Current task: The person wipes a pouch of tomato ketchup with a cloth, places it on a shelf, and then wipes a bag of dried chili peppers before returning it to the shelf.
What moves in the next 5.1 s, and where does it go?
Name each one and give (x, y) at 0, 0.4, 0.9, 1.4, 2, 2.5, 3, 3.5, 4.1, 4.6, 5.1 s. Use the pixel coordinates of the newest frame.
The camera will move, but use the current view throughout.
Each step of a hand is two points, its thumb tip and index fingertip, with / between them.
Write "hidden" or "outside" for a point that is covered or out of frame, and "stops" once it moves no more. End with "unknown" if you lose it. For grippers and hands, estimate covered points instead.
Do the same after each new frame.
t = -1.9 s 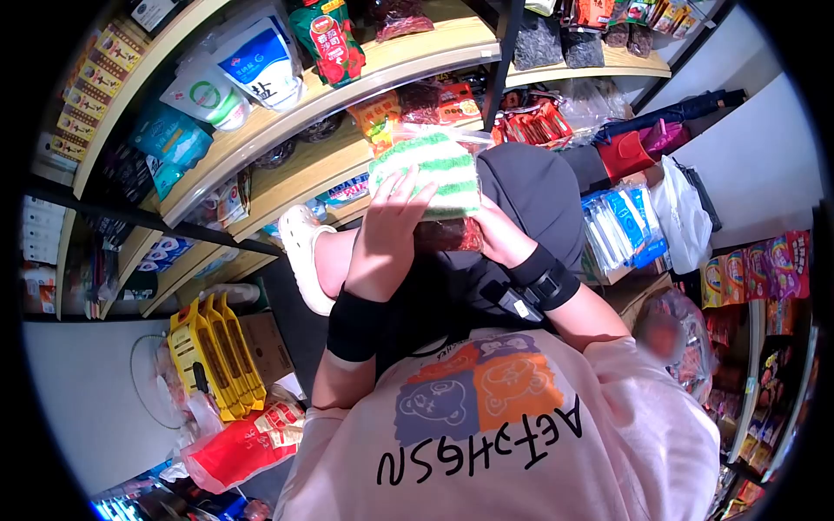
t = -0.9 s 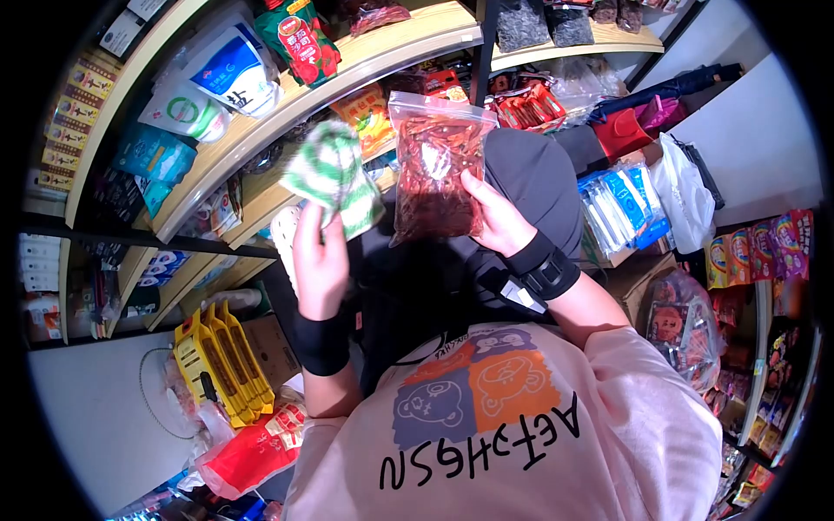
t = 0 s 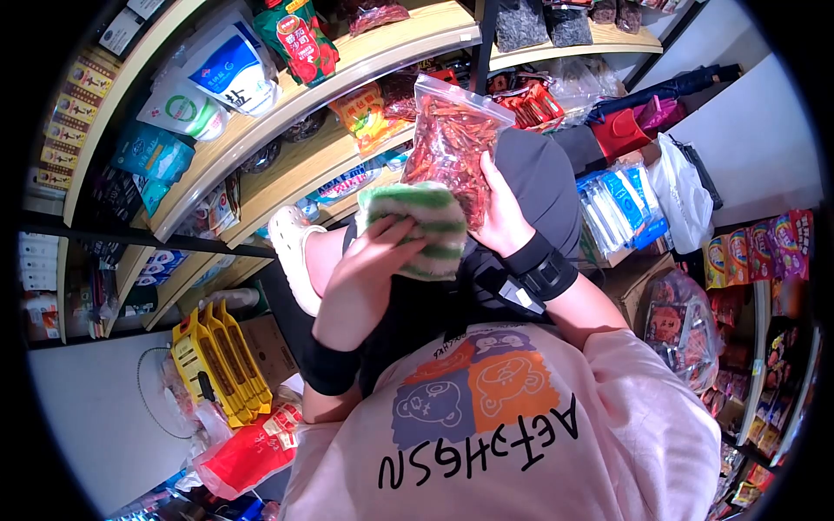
green and white striped cloth: (414, 228) (359, 208) (434, 184) (439, 214) (384, 193) (464, 199) (467, 213) (457, 192) (433, 178) (428, 190) (361, 178)
clear bag of dried chilies: (452, 154) (425, 190) (451, 236) (467, 168) (468, 183) (467, 145) (462, 154) (482, 187) (470, 177) (451, 136) (436, 169)
left hand: (391, 262)/(424, 236) (346, 232)/(350, 202) (406, 237)/(427, 194) (409, 251)/(439, 225) (364, 241)/(373, 197) (467, 246)/(488, 211) (442, 260)/(471, 229) (448, 241)/(467, 205) (432, 243)/(455, 203) (410, 248)/(430, 207) (375, 219)/(352, 186)
right hand: (486, 149)/(447, 147) (465, 167)/(425, 169) (438, 189)/(419, 179) (484, 150)/(445, 145) (479, 155)/(437, 150) (480, 175)/(448, 168) (485, 172)/(440, 175) (478, 167)/(441, 161) (474, 182)/(443, 166) (501, 142)/(452, 137) (480, 148)/(456, 129)

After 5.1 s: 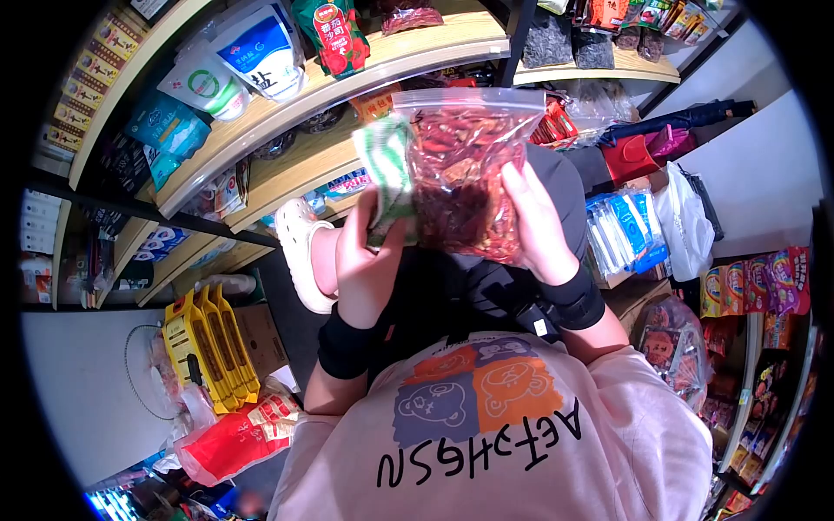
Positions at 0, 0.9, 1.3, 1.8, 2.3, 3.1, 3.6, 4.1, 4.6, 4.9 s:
green and white striped cloth: (388, 176) (414, 184) (378, 149) (323, 157) (312, 122) (305, 163) (302, 175) (299, 141) (451, 184) (453, 215)
clear bag of dried chilies: (469, 176) (533, 69) outside outside stops
clear bag of dried chilies: (420, 102) (420, 102) (420, 102) (420, 102) (420, 102) (423, 118) (436, 108) (449, 122) (456, 122) (472, 133)
left hand: (398, 218)/(378, 183) (390, 220)/(390, 181) (351, 171)/(358, 142) (303, 188)/(303, 151) (300, 144)/(293, 119) (284, 181)/(287, 157) (282, 197)/(284, 168) (310, 191)/(294, 161) (454, 249)/(480, 208) (451, 277)/(479, 241)
right hand: (510, 161)/(487, 139) (544, 83)/(554, 49) outside outside (412, 2)/outside (396, 100)/(422, 81) (424, 82)/(418, 96) (488, 124)/(451, 106) (517, 151)/(473, 146) (508, 136)/(460, 137)

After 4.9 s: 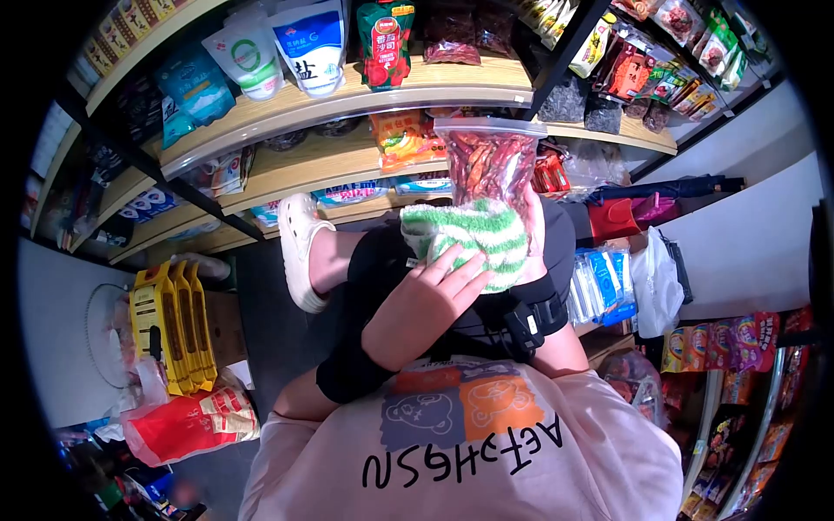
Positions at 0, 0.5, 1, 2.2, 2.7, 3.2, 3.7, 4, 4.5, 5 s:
green and white striped cloth: (468, 241) (406, 180) (473, 221) (405, 180) (444, 223) (466, 240) (471, 254) (449, 223) (350, 156) (340, 139)
clear bag of dried chilies: (491, 172) (506, 190) (467, 163) (452, 245) (471, 234) (469, 218) (468, 197) (514, 198) (514, 193) (516, 183)
left hand: (455, 296)/(486, 268) (369, 232)/(372, 199) (465, 275)/(492, 251) (395, 252)/(397, 206) (432, 277)/(463, 248) (401, 277)/(455, 249) (449, 300)/(479, 283) (407, 216)/(437, 199) (332, 153)/(346, 140) (373, 134)/(377, 134)
right hand: (526, 182)/(483, 174) (547, 187)/(507, 170) (510, 238)/(491, 203) (478, 215)/(447, 211) (501, 206)/(458, 202) (503, 205)/(463, 201) (502, 203)/(469, 204) (546, 186)/(517, 171) (544, 185)/(520, 172) (544, 188)/(514, 179)

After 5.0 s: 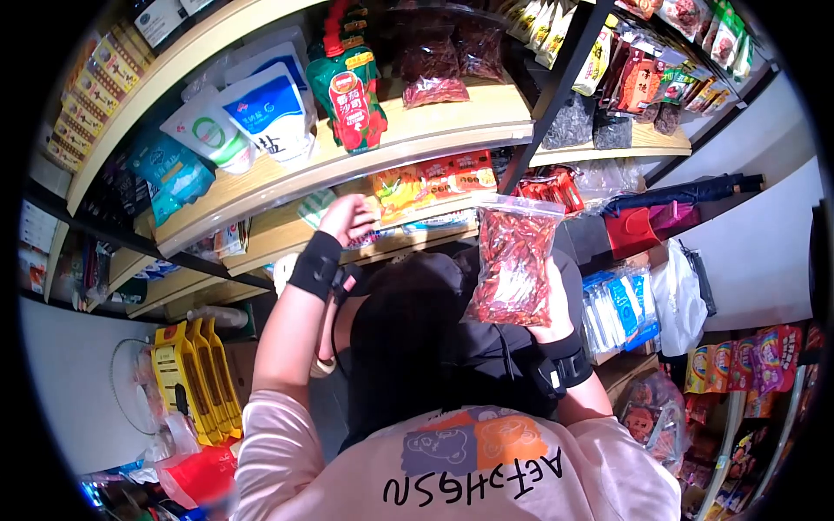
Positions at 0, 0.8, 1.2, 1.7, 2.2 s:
clear bag of dried chilies: (515, 260) (510, 44) (483, 45) (485, 44) (502, 64)
left hand: (360, 197)/(365, 196) (502, 71)/(489, 61) (493, 87)/(491, 58) (483, 102)/(488, 70) (304, 319)/(307, 290)
right hand: (549, 254)/(516, 244) (509, 79)/(538, 52) (496, 82)/(511, 58) (494, 98)/(500, 67) (626, 314)/(626, 294)

